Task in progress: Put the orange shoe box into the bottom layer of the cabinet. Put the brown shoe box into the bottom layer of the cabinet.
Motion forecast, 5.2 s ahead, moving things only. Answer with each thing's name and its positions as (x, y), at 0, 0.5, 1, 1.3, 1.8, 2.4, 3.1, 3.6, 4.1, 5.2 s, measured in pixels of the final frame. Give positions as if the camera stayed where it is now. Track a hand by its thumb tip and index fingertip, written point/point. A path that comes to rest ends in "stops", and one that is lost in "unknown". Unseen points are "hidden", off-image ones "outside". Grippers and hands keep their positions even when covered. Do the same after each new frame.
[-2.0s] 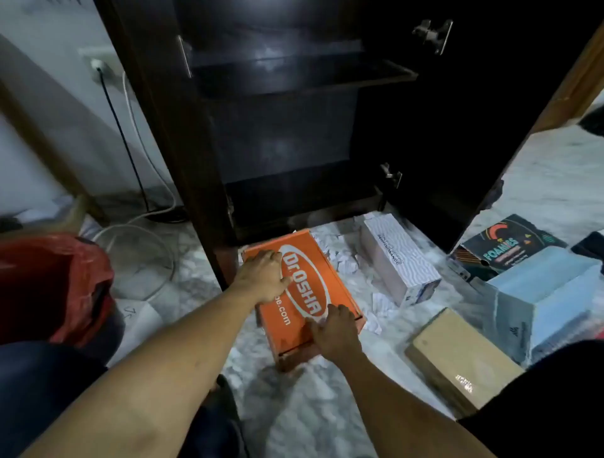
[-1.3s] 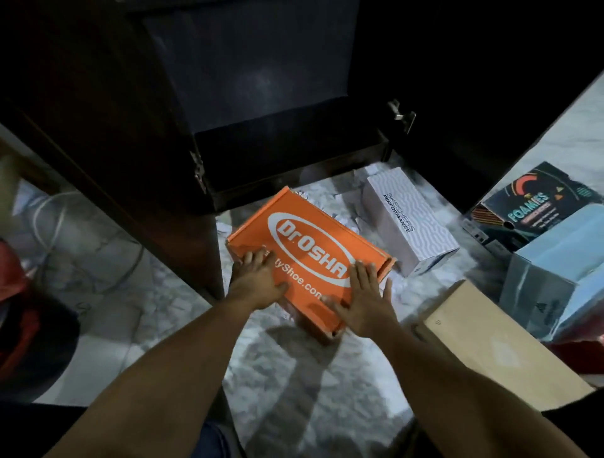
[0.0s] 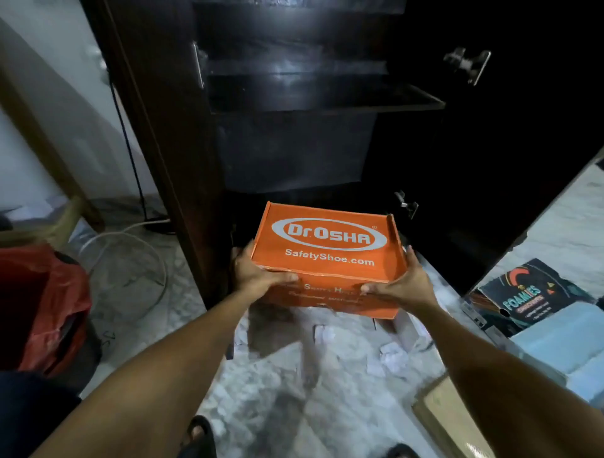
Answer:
orange Dr. Osha shoe box: (327, 255) (304, 219) (296, 201) (289, 195) (280, 188) (275, 199) (275, 199) (275, 199) hidden hidden
left hand: (298, 277)/(266, 244) (294, 240)/(257, 226) (274, 221)/(248, 222) (271, 227)/(244, 217) (270, 219)/(249, 209) (342, 215)/(327, 195) (593, 308)/(557, 255) outside outside outside
right hand: (363, 292)/(394, 250) (337, 238)/(352, 208) (320, 221)/(345, 203) (311, 209)/(334, 199) (302, 207)/(320, 190) (395, 221)/(411, 206) outside outside outside unknown

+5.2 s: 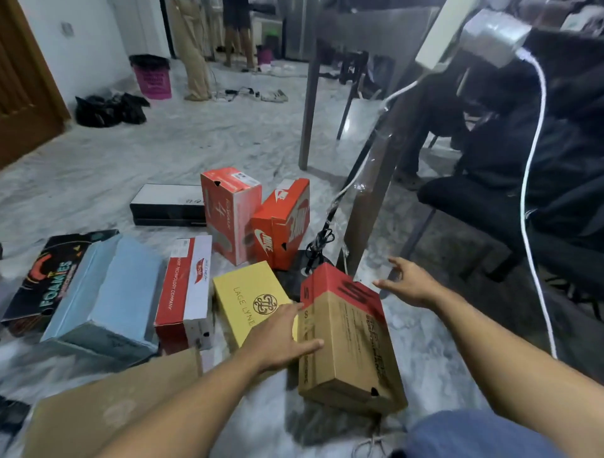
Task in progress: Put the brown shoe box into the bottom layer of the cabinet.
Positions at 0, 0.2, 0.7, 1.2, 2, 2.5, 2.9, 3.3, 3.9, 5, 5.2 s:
brown and red Skechers shoe box: (347, 338) (349, 329) (347, 328) (375, 345) (394, 353) (388, 346) (391, 343) (381, 297) (95, 147) hidden hidden
left hand: (326, 341)/(305, 300) (345, 367)/(316, 308) (339, 379)/(314, 312) (341, 377)/(334, 325) (350, 347)/(337, 329) (357, 392)/(334, 335) (366, 378)/(335, 318) (348, 335)/(310, 269) (51, 248)/outside unknown
right hand: (371, 283)/(386, 257) (364, 306)/(385, 280) (361, 315)/(380, 294) (399, 333)/(423, 324) (446, 368)/(470, 388) (423, 380)/(449, 386) (417, 401)/(440, 358) (406, 355)/(432, 308) (204, 210)/(242, 115) outside outside

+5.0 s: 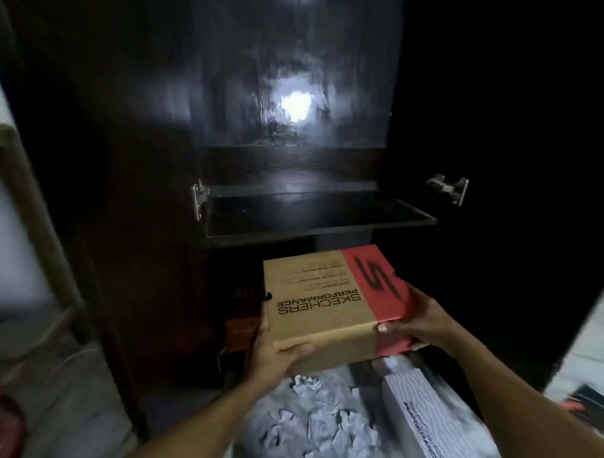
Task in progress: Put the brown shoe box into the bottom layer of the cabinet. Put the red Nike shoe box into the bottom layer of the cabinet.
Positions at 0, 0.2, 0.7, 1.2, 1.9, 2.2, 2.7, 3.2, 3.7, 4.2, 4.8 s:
brown and red Skechers shoe box: (338, 302) (311, 298) (285, 295) (272, 279) (271, 276) (263, 283) stops
left hand: (312, 352)/(288, 311) (291, 338)/(261, 298) (259, 319)/(231, 309) (252, 307)/(225, 291) (276, 300)/(253, 284) (322, 299)/(302, 267) (568, 413)/(522, 333) outside outside unknown
right hand: (385, 332)/(393, 283) (346, 329)/(356, 293) (316, 306)/(335, 296) (296, 305)/(319, 277) (308, 293)/(333, 266) (385, 285)/(412, 258) outside unknown

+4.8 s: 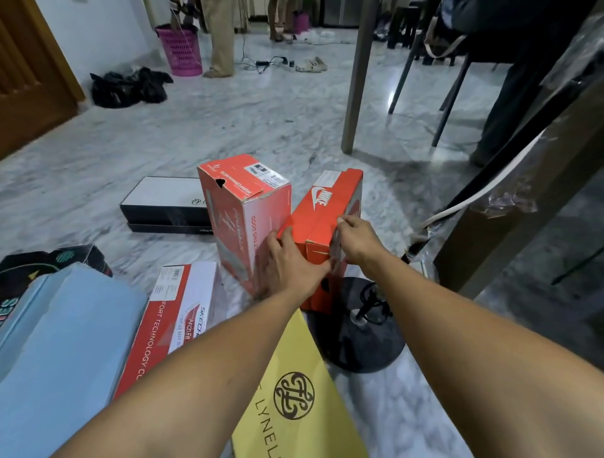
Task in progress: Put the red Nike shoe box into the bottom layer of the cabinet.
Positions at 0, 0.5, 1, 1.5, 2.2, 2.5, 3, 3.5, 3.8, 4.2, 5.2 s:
red Nike shoe box: (326, 231) (304, 243) (287, 252) (284, 248) (289, 236) (279, 217) (214, 174) hidden hidden hidden hidden
left hand: (336, 257)/(290, 226) (270, 262)/(247, 226) (225, 274)/(224, 226) (221, 262)/(209, 233) (253, 259)/(208, 207) (244, 274)/(198, 198) (165, 232)/(116, 170) unknown
right hand: (342, 217)/(331, 219) (313, 229)/(317, 210) (309, 249)/(349, 218) (325, 262)/(347, 241) (320, 235)/(356, 208) (317, 221)/(362, 199) (292, 217)/(305, 143) outside unknown

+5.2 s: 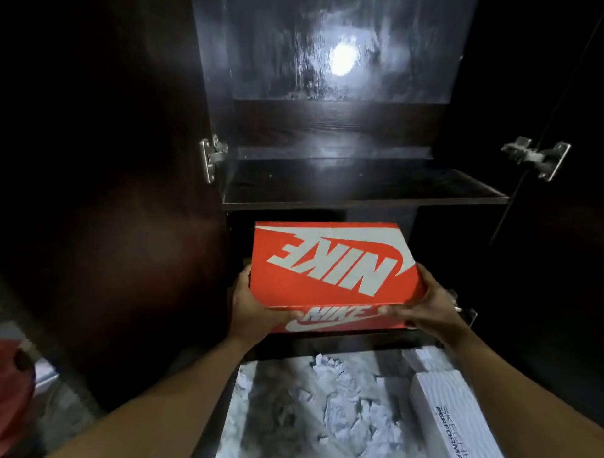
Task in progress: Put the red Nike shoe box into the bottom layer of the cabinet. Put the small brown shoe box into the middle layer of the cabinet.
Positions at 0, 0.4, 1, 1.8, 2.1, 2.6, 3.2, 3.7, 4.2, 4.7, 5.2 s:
red Nike shoe box: (332, 274) (320, 250) (305, 237) (302, 232) (295, 235) stops
small plain brown shoe box: hidden hidden hidden hidden outside outside outside outside outside outside (510, 254)
left hand: (303, 320)/(263, 270) (289, 275)/(244, 249) (280, 253)/(251, 232) (289, 251)/(260, 226) (344, 293)/(311, 256) outside outside outside outside outside (482, 363)/(385, 187)
right hand: (387, 317)/(401, 272) (360, 273)/(391, 250) (336, 254)/(371, 226) (330, 256)/(366, 229) (416, 299)/(461, 258) outside unknown

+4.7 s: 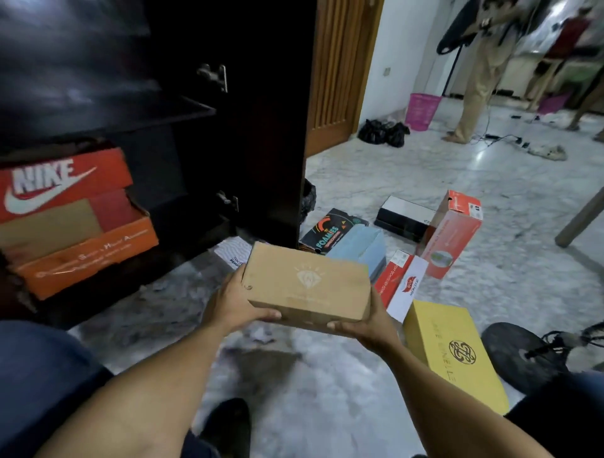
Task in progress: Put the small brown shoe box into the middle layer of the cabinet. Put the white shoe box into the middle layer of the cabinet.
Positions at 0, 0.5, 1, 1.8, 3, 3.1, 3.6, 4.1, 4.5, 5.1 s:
small plain brown shoe box: (307, 285) (198, 134) (152, 115) (158, 91) (166, 87) stops
white patterned Skechers shoe box with dark lid: (234, 252) (234, 252) (234, 252) (234, 252) (234, 252) (234, 252) (256, 270) (246, 277) (244, 285) (233, 208)
left hand: (283, 318)/(256, 266) (154, 163)/(76, 93) (105, 118)/(51, 78) (161, 83)/(129, 76) (195, 156)/(187, 153) (208, 184)/(200, 181) (246, 258)/(226, 239) (229, 276)/(202, 254) (225, 296)/(197, 271) (210, 219)/(179, 193)
right hand: (331, 327)/(358, 282) (223, 171)/(258, 121) (170, 133)/(197, 106) (167, 96)/(190, 85) (231, 159)/(244, 142) (243, 185)/(257, 169) (274, 273)/(294, 274) (266, 293)/(276, 274) (264, 314)/(282, 279) (246, 231)/(279, 198)

